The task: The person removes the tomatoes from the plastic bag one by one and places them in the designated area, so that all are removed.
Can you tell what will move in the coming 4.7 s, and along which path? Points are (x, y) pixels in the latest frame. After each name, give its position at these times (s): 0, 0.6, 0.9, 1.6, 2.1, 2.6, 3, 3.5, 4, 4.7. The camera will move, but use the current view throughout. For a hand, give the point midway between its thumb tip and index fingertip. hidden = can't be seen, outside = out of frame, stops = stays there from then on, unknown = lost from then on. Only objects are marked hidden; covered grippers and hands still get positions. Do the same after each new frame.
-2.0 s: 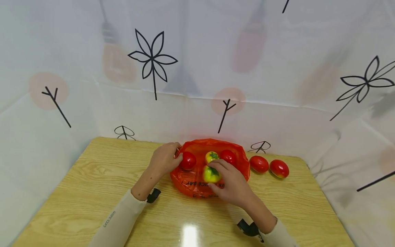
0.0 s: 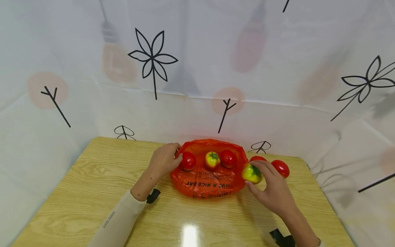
yellow-red tomato with green stem: (252, 174) (261, 175) (263, 175) (261, 179) (259, 181) (259, 180) (260, 178) stops
right hand: (254, 175) (265, 177) (267, 177) (265, 181) (263, 182) (263, 182) (265, 180) (264, 177) (259, 173) (254, 169)

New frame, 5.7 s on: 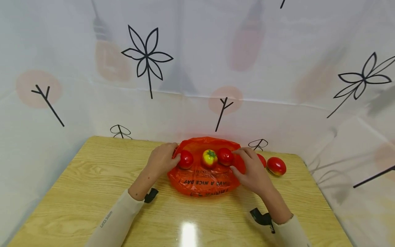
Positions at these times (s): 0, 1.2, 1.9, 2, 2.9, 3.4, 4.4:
right hand: (238, 162) (225, 160) (224, 161) (224, 162) (225, 164) (226, 164) (230, 166)

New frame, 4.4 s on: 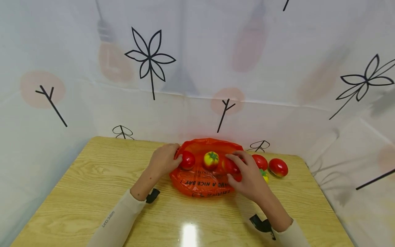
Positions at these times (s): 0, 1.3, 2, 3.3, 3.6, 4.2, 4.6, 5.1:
red tomato: (230, 165) (254, 172) (267, 174) (282, 178) (281, 180) stops
right hand: (232, 167) (255, 173) (268, 174) (283, 180) stops

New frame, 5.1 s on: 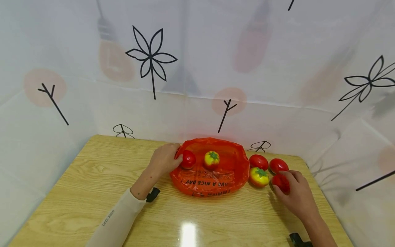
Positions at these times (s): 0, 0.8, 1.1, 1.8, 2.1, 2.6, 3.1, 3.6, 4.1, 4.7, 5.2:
right hand: (283, 182) (269, 174) (262, 171) (252, 167) (247, 166) (238, 164) (228, 162) (220, 160) (213, 160) (212, 164) (213, 164)

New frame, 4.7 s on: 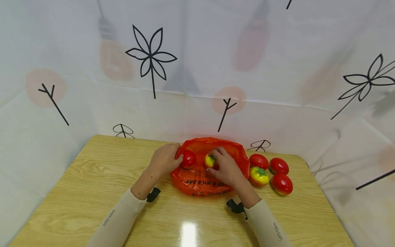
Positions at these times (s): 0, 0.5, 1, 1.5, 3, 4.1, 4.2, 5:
yellow-red tomato with green stem: (211, 161) (211, 161) (212, 161) (215, 163) (230, 175) (247, 184) (249, 185) (258, 191)
right hand: (212, 164) (213, 164) (214, 164) (216, 165) (231, 178) (249, 186) (251, 187) (262, 193)

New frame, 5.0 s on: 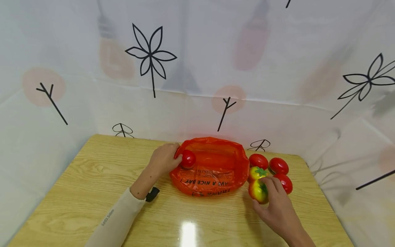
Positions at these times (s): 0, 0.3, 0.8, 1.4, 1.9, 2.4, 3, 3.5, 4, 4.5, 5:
right hand: (262, 193) (260, 196) (257, 197) (257, 199) (254, 192) (243, 187) (226, 178) (215, 172) (207, 169) (200, 167) (194, 164)

